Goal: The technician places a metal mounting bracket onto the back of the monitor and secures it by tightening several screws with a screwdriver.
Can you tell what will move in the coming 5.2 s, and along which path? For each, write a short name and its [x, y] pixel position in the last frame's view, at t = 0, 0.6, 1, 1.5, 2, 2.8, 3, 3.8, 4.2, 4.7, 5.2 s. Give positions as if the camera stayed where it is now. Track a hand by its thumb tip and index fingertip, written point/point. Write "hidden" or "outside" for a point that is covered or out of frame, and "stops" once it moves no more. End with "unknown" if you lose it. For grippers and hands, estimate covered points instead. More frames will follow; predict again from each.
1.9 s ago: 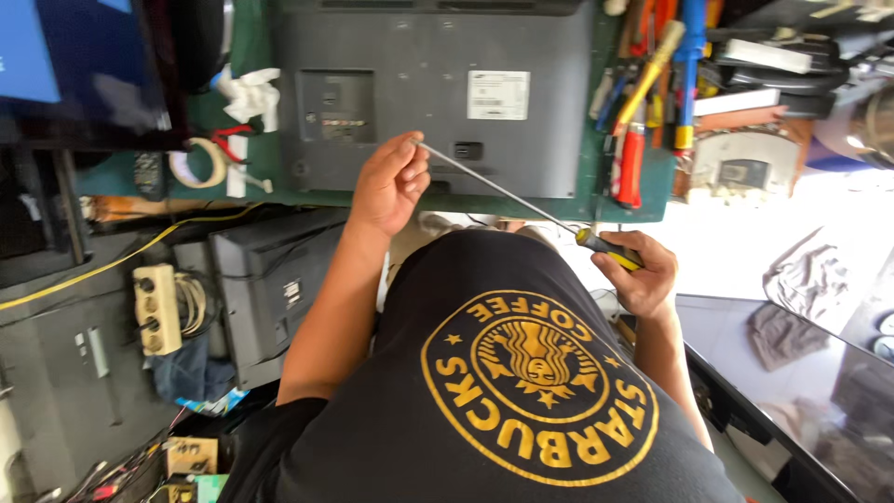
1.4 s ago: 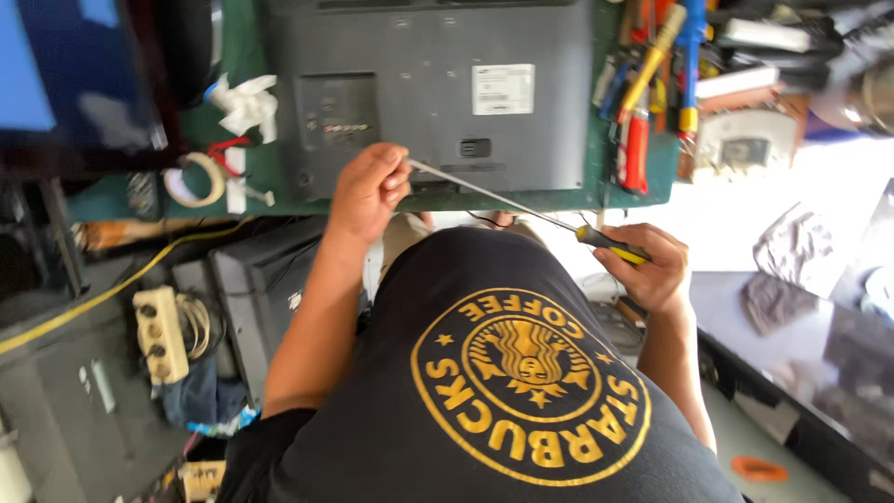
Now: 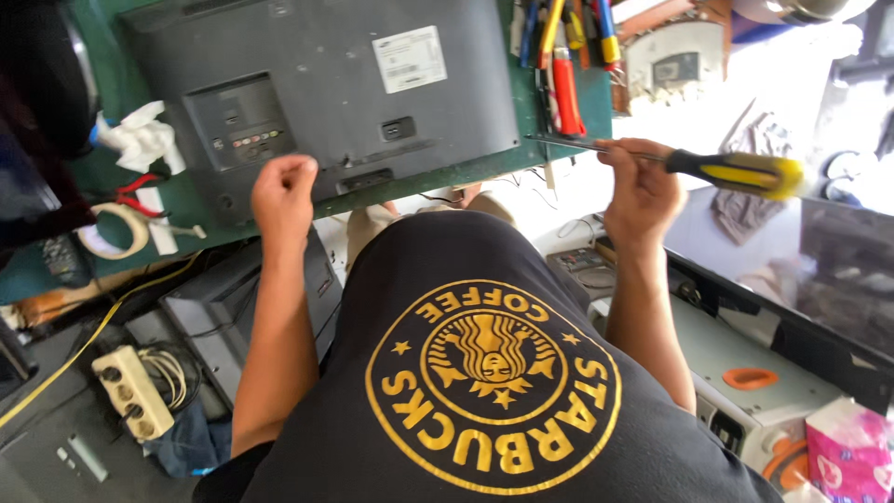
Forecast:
long screwdriver with yellow and black handle: [690, 163] [604, 148] [587, 149] [592, 156] [587, 157] [588, 157] [587, 162] [604, 160] [612, 144] [603, 133] [655, 147]
left hand: [315, 163]/[305, 161] [319, 183]/[308, 178] [318, 183]/[308, 179] [320, 185]/[309, 180] [317, 184]/[307, 181] [319, 186]/[308, 183] [318, 186]/[307, 182] [314, 188]/[301, 186] [315, 191]/[304, 188] [234, 230]/[216, 215] [249, 217]/[230, 214]
right hand: [615, 148]/[619, 145] [559, 146]/[561, 144] [547, 150]/[552, 140] [538, 151]/[556, 140] [549, 151]/[560, 148] [550, 147]/[561, 138] [548, 153]/[567, 147] [559, 172]/[590, 146] [578, 140]/[605, 134] [620, 128]/[622, 120] [631, 136]/[659, 136]

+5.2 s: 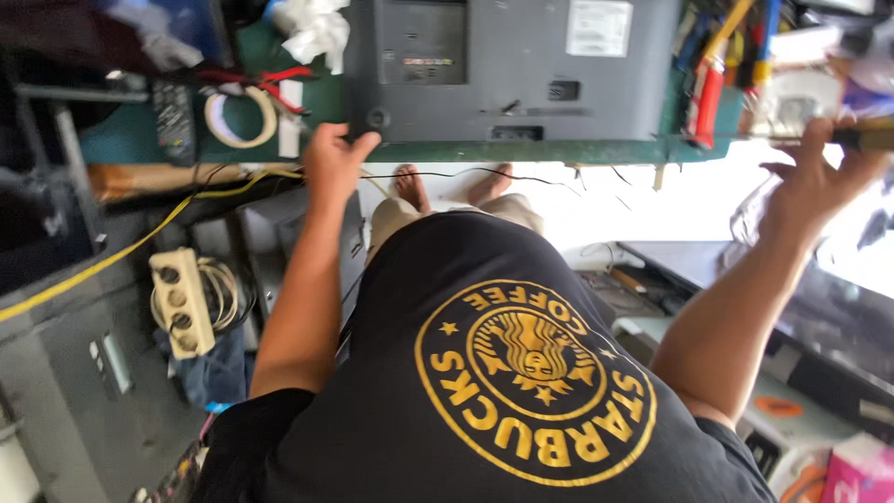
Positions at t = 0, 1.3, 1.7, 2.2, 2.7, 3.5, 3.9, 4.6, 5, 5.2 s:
long screwdriver with yellow and black handle: [844, 136] [830, 115] [812, 112] [831, 109] [659, 161] [600, 158] [607, 161] [591, 135] [378, 108] [352, 102]
left hand: [375, 138]/[350, 132] [364, 136]/[335, 114] [367, 139]/[339, 117] [315, 142]/[346, 114] [364, 157]/[377, 128] [370, 199]/[376, 184] [376, 189]/[384, 181] [394, 180]/[405, 168] [362, 211]/[370, 184] [350, 221]/[355, 196]
right hand: [822, 122]/[849, 127] [804, 111]/[848, 86] [786, 111]/[812, 96] [857, 121]/[860, 107] [670, 163]/[669, 142] [603, 160]/[604, 140] [617, 166]/[618, 143] [500, 152]/[513, 142] [349, 137]/[349, 136] [332, 133]/[332, 132]

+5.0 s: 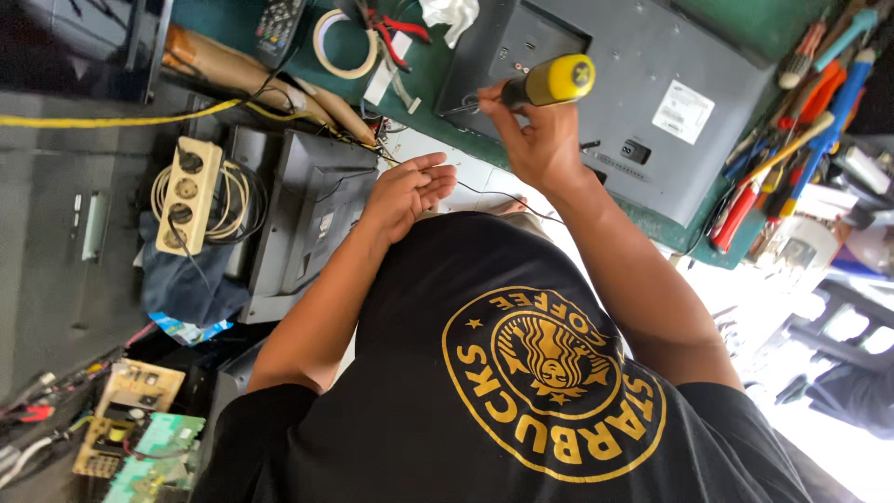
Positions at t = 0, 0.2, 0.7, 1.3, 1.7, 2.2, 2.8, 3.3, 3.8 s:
long screwdriver with yellow and black handle: [525, 89] [505, 73] [488, 55] [497, 62] [489, 59] [446, 72] [450, 67] [466, 59] [448, 45]
left hand: [428, 180]/[444, 160] [410, 185]/[424, 165] [408, 169]/[419, 155] [399, 145]/[410, 137] [416, 118]/[421, 109] [453, 97]/[442, 107] [443, 99]/[442, 134] [433, 83]/[438, 106] [430, 100]/[427, 113]
right hand: [487, 102]/[483, 102] [473, 92]/[470, 91] [448, 79]/[473, 84] [444, 90]/[468, 97] [444, 84]/[473, 94] [448, 98]/[469, 94] [441, 95]/[459, 38] [450, 91]/[454, 13] [434, 75]/[462, 33]

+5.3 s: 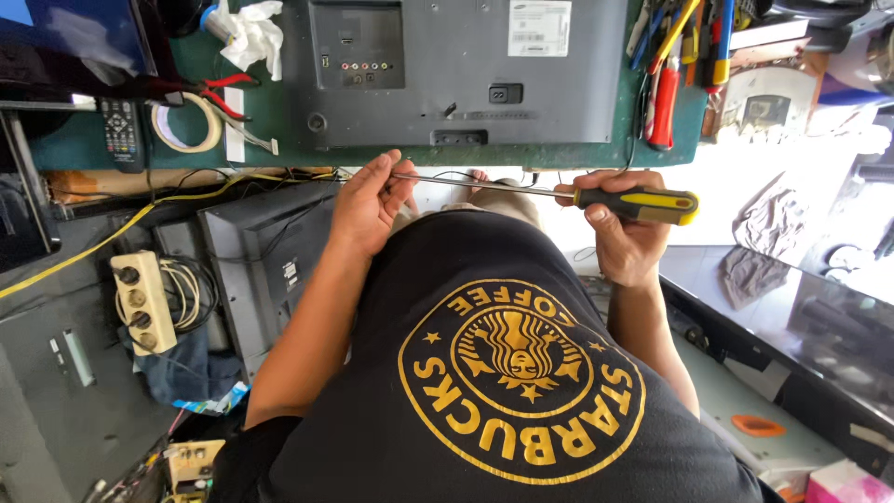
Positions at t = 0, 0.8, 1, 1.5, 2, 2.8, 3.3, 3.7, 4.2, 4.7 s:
long screwdriver with yellow and black handle: [592, 198] [626, 193] [631, 131] [541, 123] [507, 119] [498, 124] [503, 122] [503, 121] [501, 120] [495, 136]
left hand: [385, 161]/[394, 154] [412, 208]/[421, 199] [403, 226]/[396, 206] [363, 213]/[370, 205] [345, 209]/[353, 206] [339, 206]/[348, 206] [343, 206]/[352, 206] [343, 202]/[353, 201] [345, 203]/[356, 203] [344, 207]/[361, 212]
right hand: [590, 206]/[611, 187] [552, 206]/[554, 194] [553, 151]/[570, 140] [503, 134]/[510, 126] [473, 131]/[481, 123] [466, 139]/[476, 133] [468, 139]/[472, 119] [474, 137]/[474, 127] [467, 137]/[475, 129] [482, 152]/[478, 129]

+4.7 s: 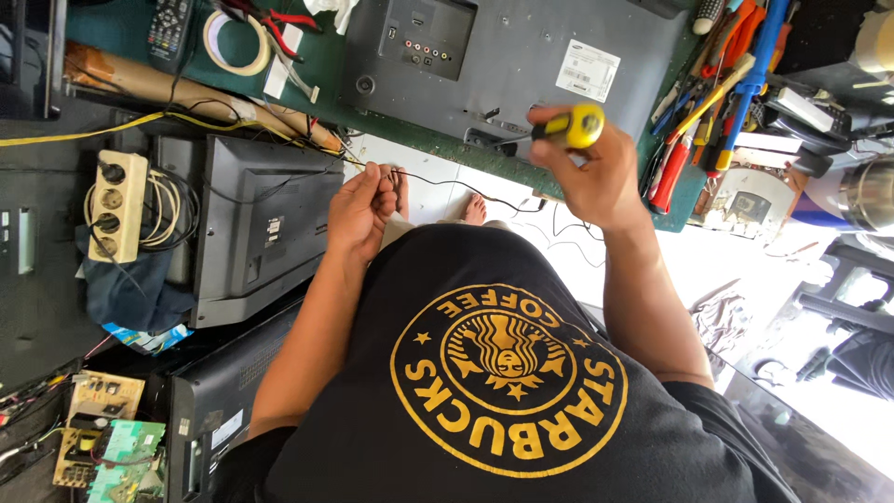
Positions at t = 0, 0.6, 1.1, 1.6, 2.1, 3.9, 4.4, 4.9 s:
long screwdriver with yellow and black handle: [550, 131] [553, 130] [552, 140] [551, 136] [640, 147] hidden [599, 95] [567, 44]
left hand: [373, 166]/[385, 177] [391, 182]/[396, 173] [403, 187]/[406, 179] [406, 191]/[408, 193] [413, 200]/[415, 199] [294, 25]/[324, 46] [406, 37]/[409, 50] [402, 123]/[372, 51]
right hand: [535, 142]/[537, 121] [530, 144]/[544, 98] [520, 154]/[557, 130] [533, 148]/[541, 129] [609, 159]/[622, 135] unknown

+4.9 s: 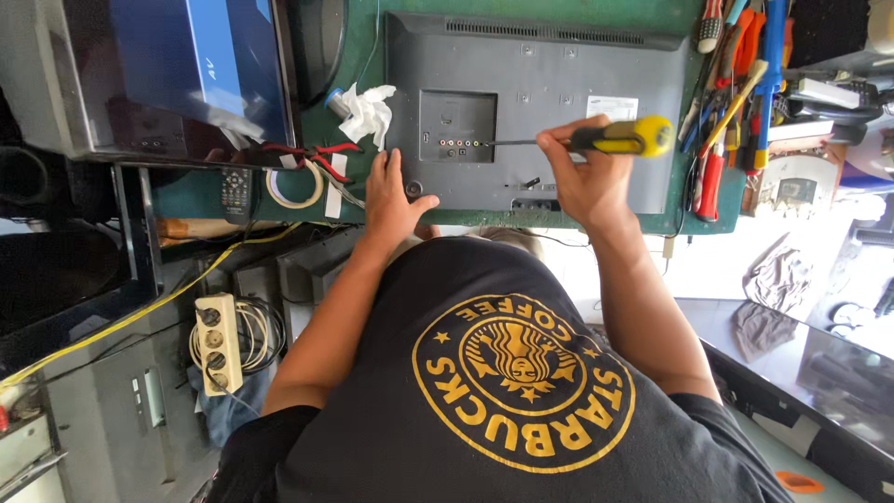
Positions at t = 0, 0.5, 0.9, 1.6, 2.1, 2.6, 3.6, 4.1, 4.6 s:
long screwdriver with yellow and black handle: [587, 138] [560, 116] [549, 111] [548, 122] [545, 118] [551, 115] [550, 117] [545, 116] [539, 114]
left hand: [435, 202]/[395, 151] [434, 198]/[388, 152] [433, 196]/[387, 150] [435, 200]/[366, 137] [434, 199]/[372, 137] stops
right hand: [539, 135]/[551, 136] [524, 123]/[531, 126] [504, 115]/[535, 126] [510, 127]/[524, 116] [518, 125]/[519, 121] [516, 121]/[522, 124] [519, 125]/[549, 113] [527, 127]/[541, 105] [525, 124]/[545, 103]

